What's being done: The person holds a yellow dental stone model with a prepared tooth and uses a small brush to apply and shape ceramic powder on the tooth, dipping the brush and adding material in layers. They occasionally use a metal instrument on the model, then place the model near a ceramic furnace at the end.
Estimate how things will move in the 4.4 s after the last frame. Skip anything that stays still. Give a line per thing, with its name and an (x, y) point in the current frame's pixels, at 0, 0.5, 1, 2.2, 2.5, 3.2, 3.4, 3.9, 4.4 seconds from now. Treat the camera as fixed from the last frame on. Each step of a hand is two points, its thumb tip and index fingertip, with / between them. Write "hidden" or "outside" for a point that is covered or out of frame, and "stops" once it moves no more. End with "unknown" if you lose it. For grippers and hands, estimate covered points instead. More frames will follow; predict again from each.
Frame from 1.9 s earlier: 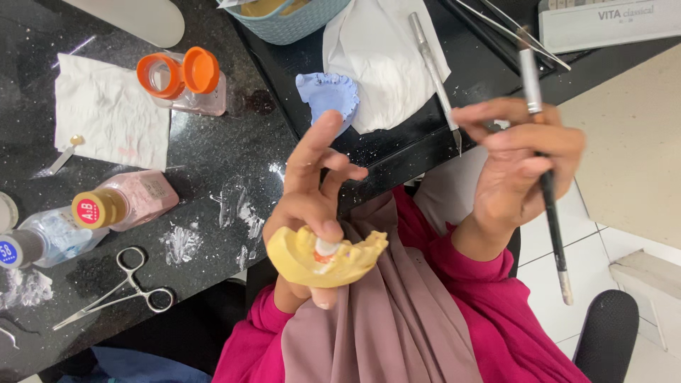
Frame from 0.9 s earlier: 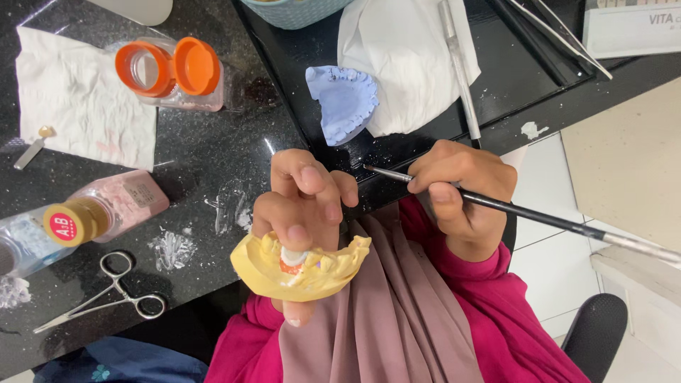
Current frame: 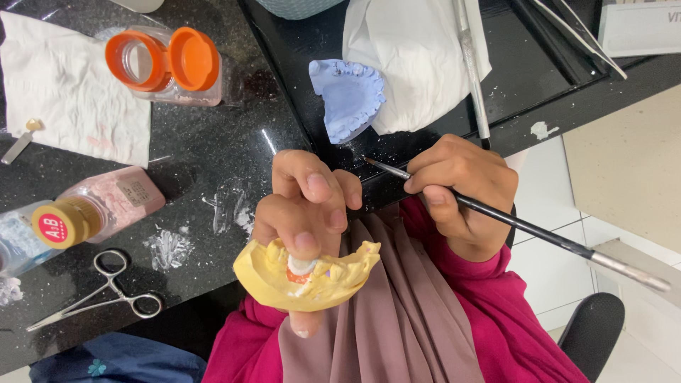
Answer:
yellow dental stone model: (304, 279) (305, 279) (304, 278) (302, 272) (300, 272) (304, 267) (320, 291) (291, 285) (285, 271)
small black-handled brush: (513, 221) (514, 221) (512, 221) (520, 215) (519, 215) (513, 201) (475, 212) (467, 239) (512, 251)
left hand: (309, 339)/(305, 243) (308, 336)/(304, 242) (308, 333)/(305, 240) (304, 333)/(299, 236) (305, 333)/(297, 236) (311, 327)/(305, 235) (312, 340)/(319, 255) (285, 339)/(294, 264) (274, 325)/(283, 251)
right hand: (423, 183)/(417, 181) (423, 183)/(418, 181) (425, 184)/(419, 180) (428, 182)/(419, 178) (426, 180)/(419, 178) (457, 190)/(482, 170) (458, 225)/(482, 204) (427, 224)/(444, 226) (452, 219)/(477, 219)

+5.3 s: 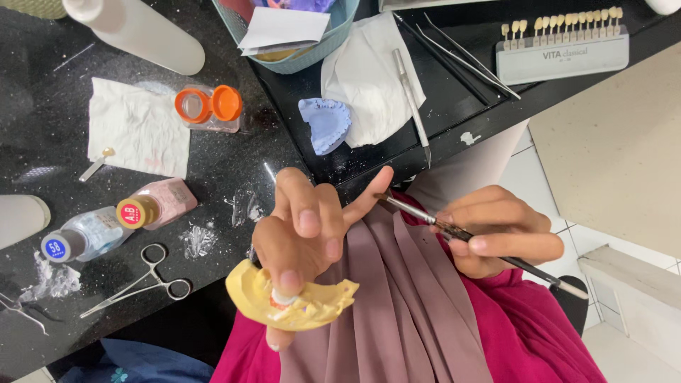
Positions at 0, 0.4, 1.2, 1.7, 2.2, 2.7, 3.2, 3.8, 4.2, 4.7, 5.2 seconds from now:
yellow dental stone model: (289, 301) (306, 309) (222, 319) outside outside outside (138, 336) (209, 257) (208, 248) (215, 240) (236, 214)
small black-handled brush: (481, 245) (488, 234) (418, 206) hidden hidden hidden (425, 122) (366, 98) stops
curved metal tweezers: (470, 59) (470, 59) (470, 59) (470, 59) (470, 59) (470, 59) (470, 59) (470, 59) (470, 59) (470, 59) (585, 61)
left hand: (273, 346)/(291, 288) (287, 353)/(302, 297) (230, 363)/(217, 310) outside outside outside (170, 352)/(127, 332) (181, 257)/(193, 258) (213, 256)/(207, 235) (230, 271)/(212, 217) (221, 212)/(225, 207)
right hand: (454, 236)/(492, 231) (481, 230)/(515, 213) (390, 203)/(410, 196) outside unknown

